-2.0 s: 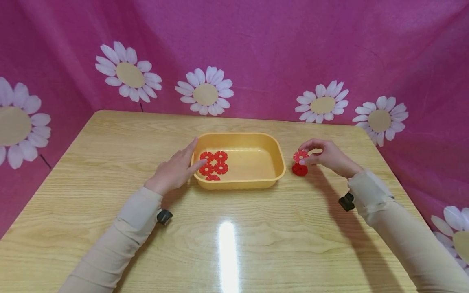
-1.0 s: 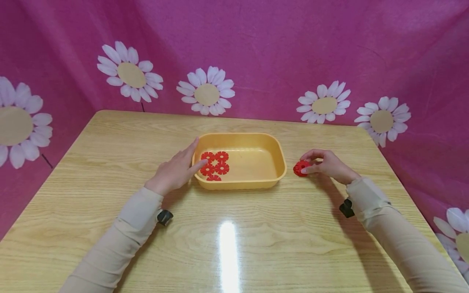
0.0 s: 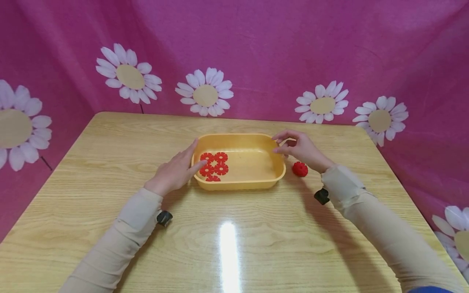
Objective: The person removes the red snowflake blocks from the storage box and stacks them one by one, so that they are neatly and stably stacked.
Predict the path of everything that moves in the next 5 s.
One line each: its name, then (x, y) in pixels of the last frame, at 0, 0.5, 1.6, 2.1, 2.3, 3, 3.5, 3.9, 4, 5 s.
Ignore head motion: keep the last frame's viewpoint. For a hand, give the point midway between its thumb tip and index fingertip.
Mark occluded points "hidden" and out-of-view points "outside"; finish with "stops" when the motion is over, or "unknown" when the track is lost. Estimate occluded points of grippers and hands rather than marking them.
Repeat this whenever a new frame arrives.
red snowflake block: (221, 169) (221, 169) (222, 170) (223, 169) (228, 166) (284, 143) (300, 162) (300, 165) stops
right hand: (273, 145) (231, 159) (225, 169) (226, 168) (231, 164) (285, 143) (299, 160) (300, 161) (300, 162) (281, 146)

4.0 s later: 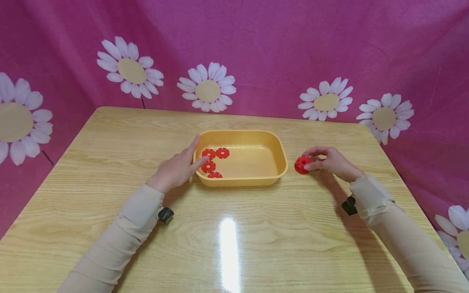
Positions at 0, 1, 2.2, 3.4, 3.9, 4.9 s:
red snowflake block: (223, 153) (223, 153) (223, 153) (221, 158) (243, 143) (305, 162)
right hand: (303, 160) (283, 144) (229, 153) (226, 157) (247, 143) (306, 158)

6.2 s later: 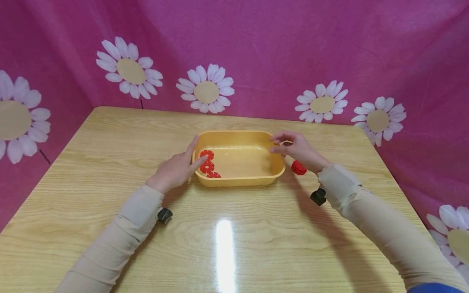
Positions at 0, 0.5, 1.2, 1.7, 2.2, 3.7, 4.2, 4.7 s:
red snowflake block: (213, 175) (213, 175) (213, 175) (214, 174) (213, 172) (302, 161) (299, 164) (299, 164)
right hand: (272, 145) (230, 161) (221, 174) (221, 172) (221, 168) (305, 158) (307, 153) (288, 143)

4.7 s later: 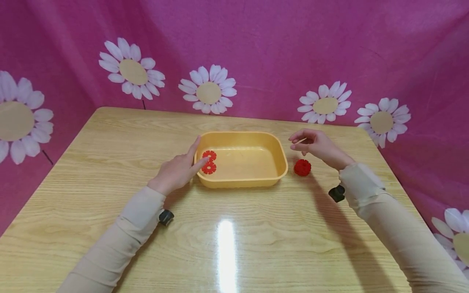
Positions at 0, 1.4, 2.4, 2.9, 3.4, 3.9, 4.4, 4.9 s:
red snowflake block: (209, 168) (208, 167) (219, 169) (252, 152) (296, 147) (305, 163) (301, 166) (301, 166)
right hand: (291, 144) (212, 167) (223, 167) (256, 152) (298, 147) (306, 160) (306, 158) (296, 145)

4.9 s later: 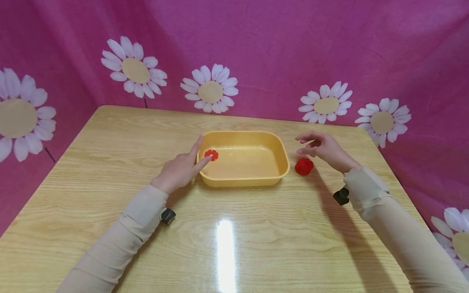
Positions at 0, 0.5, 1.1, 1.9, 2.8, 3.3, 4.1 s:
red snowflake block: (211, 155) (211, 155) (211, 155) (212, 158) (226, 152) (259, 147) (308, 161)
right hand: (297, 145) (261, 140) (225, 151) (218, 158) (230, 150) (263, 145) (311, 157)

